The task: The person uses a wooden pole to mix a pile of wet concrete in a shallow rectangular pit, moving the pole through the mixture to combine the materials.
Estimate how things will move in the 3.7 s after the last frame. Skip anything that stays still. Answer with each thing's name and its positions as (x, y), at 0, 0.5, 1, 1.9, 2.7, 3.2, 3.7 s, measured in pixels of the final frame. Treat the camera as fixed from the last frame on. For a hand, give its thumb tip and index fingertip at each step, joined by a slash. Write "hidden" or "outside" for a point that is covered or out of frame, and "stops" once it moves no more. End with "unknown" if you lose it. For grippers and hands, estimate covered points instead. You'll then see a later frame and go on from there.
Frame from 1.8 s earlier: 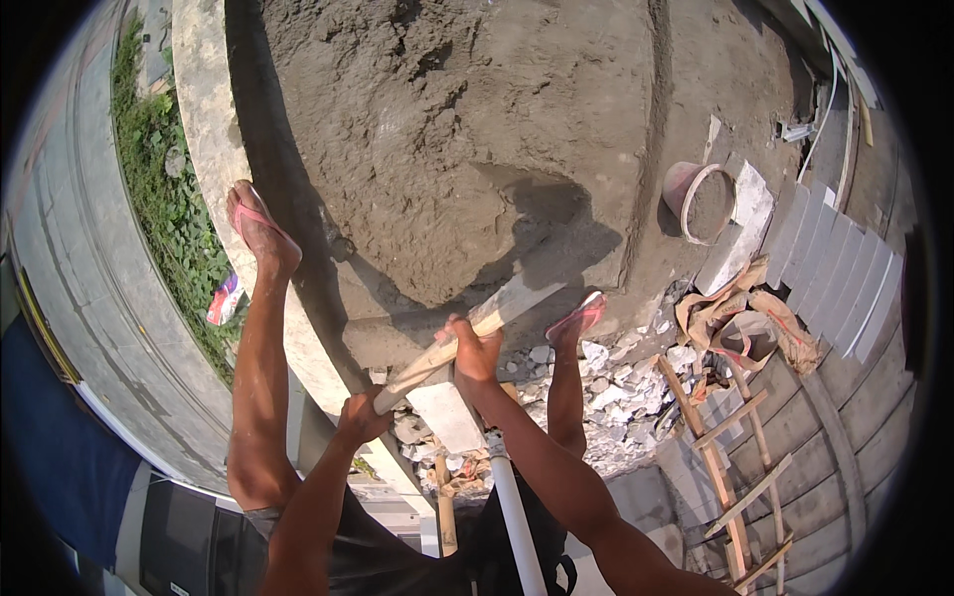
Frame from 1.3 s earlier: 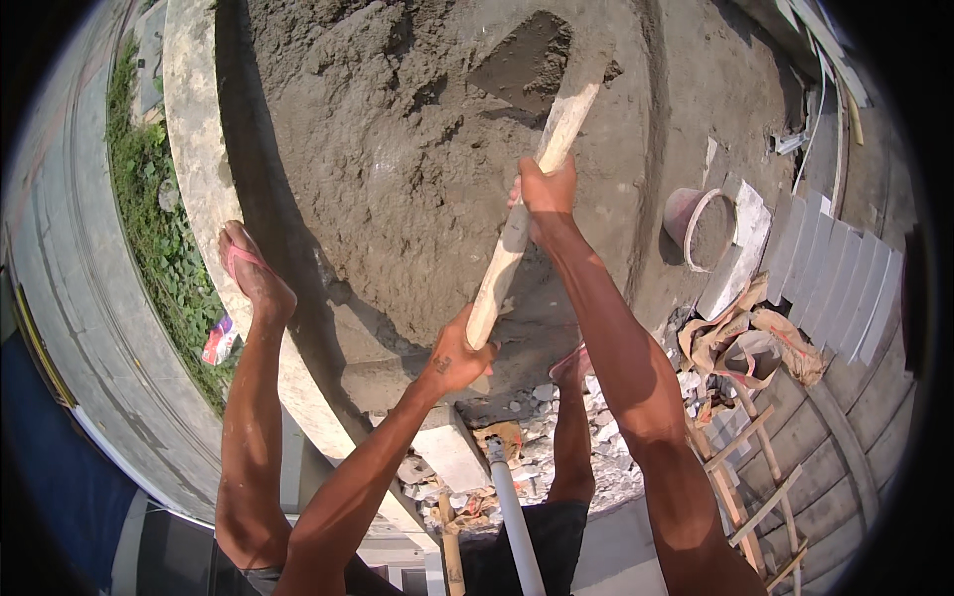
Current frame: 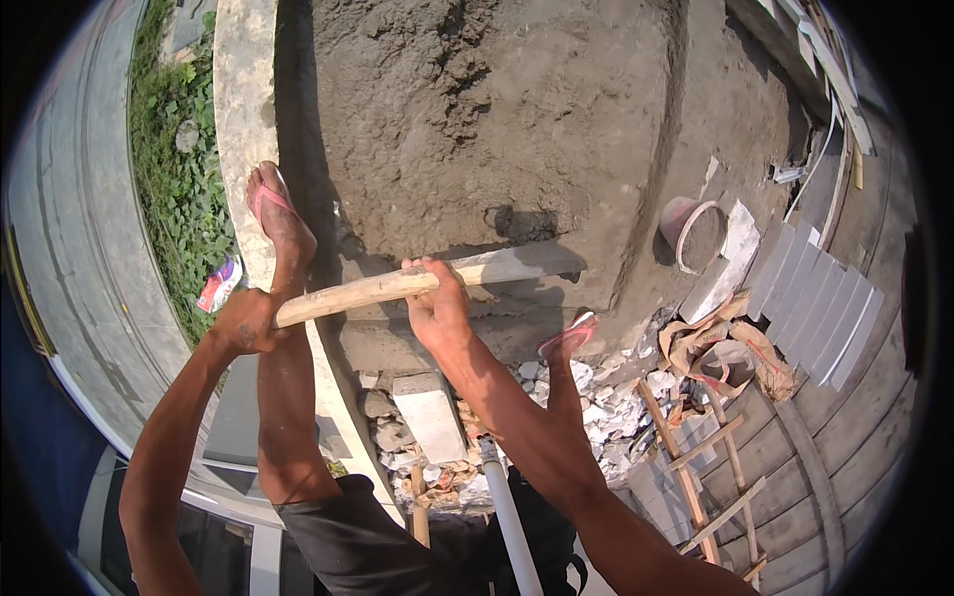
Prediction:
wooden-handled hoe: (455, 273) (442, 289) (565, 170) (501, 211) (451, 349) (553, 214) (644, 213)
left hand: (274, 336)/(277, 310) (323, 391)/(322, 355) (508, 308)/(503, 279) (494, 343)/(481, 342) (249, 355)/(247, 335) (483, 344)/(480, 317) (630, 286)/(612, 276)
right hand: (423, 261)/(422, 260) (465, 272)/(460, 275) (552, 156)/(559, 159) (486, 198)/(503, 195) (408, 328)/(406, 322) (529, 196)/(539, 195) (644, 180)/(647, 184)

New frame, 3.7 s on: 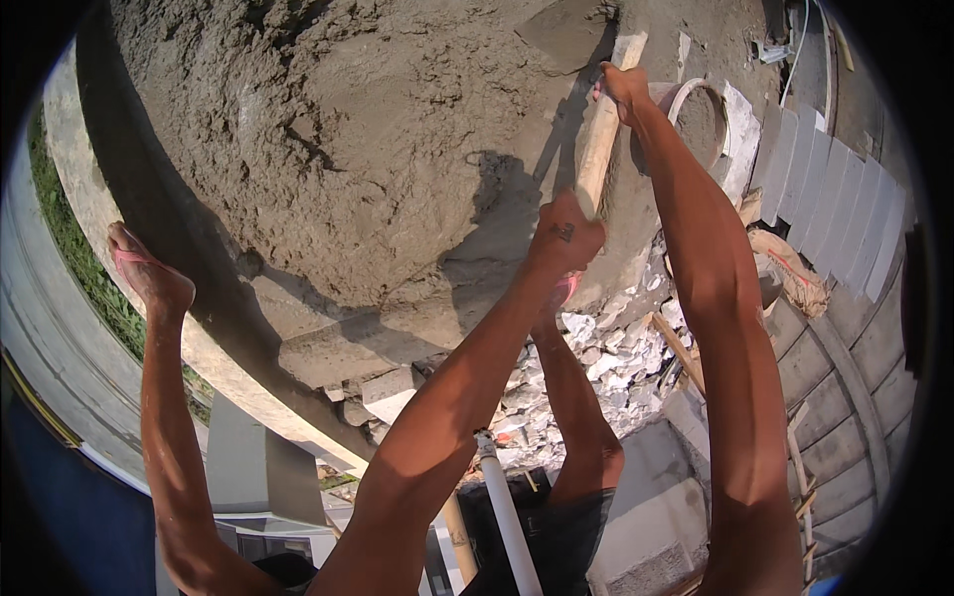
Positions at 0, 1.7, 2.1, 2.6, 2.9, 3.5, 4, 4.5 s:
wooden-handled hoe: (608, 107) (461, 136) (442, 131) (361, 322) (328, 364) (468, 173) (581, 141) (429, 300)
left hand: (609, 222)/(580, 211) (394, 361)/(385, 317) (441, 311)/(424, 300) (211, 491)/(204, 446) (150, 383)/(149, 354) (457, 395)/(447, 371) (555, 293)/(531, 286) (299, 450)/(298, 413)
right hand: (599, 65)/(605, 70) (449, 109)/(469, 105) (419, 108)/(446, 103) (351, 279)/(354, 281) (297, 347)/(297, 332) (438, 157)/(453, 155) (525, 112)/(535, 112) (431, 257)/(436, 260)

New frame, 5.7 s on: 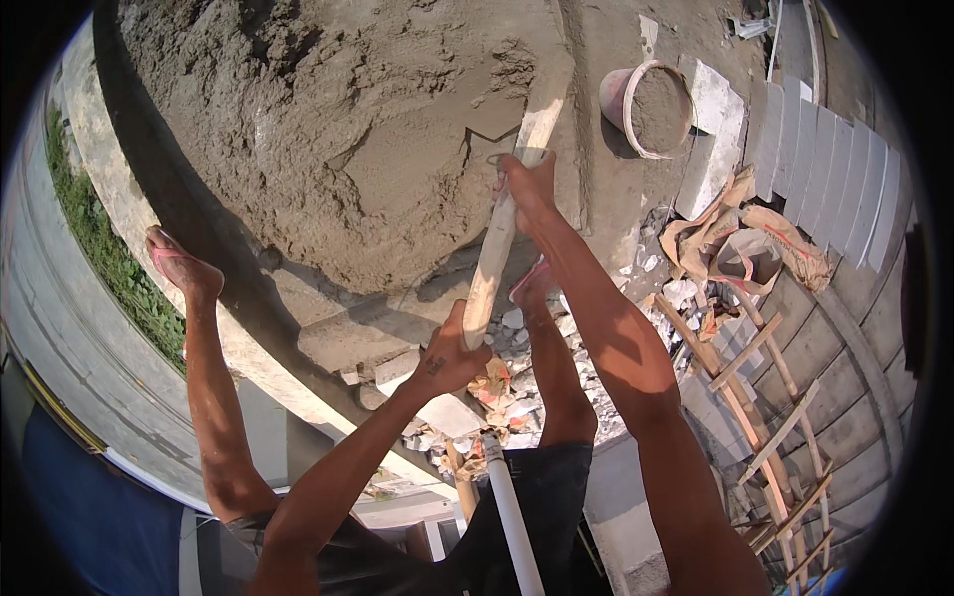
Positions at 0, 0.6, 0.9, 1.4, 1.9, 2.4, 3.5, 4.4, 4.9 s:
wooden-handled hoe: (525, 161) (492, 248) (419, 286) (351, 399) (414, 177) (344, 62) (316, 338) (529, 41) (415, 234)
left hand: (489, 343)/(480, 311) (451, 335)/(440, 321) (300, 394)/(300, 356) (173, 406)/(168, 390) (399, 357)/(388, 332) (374, 217)/(381, 216) (195, 427)/(195, 394) (472, 216)/(462, 177) (391, 392)/(373, 362)
right hand: (503, 157)/(521, 153) (491, 220)/(493, 224) (410, 256)/(413, 258) (286, 392)/(293, 371) (393, 179)/(411, 169) (340, 59)/(383, 29) (304, 319)/(305, 316) (511, 14)/(527, 23) (420, 206)/(423, 213)

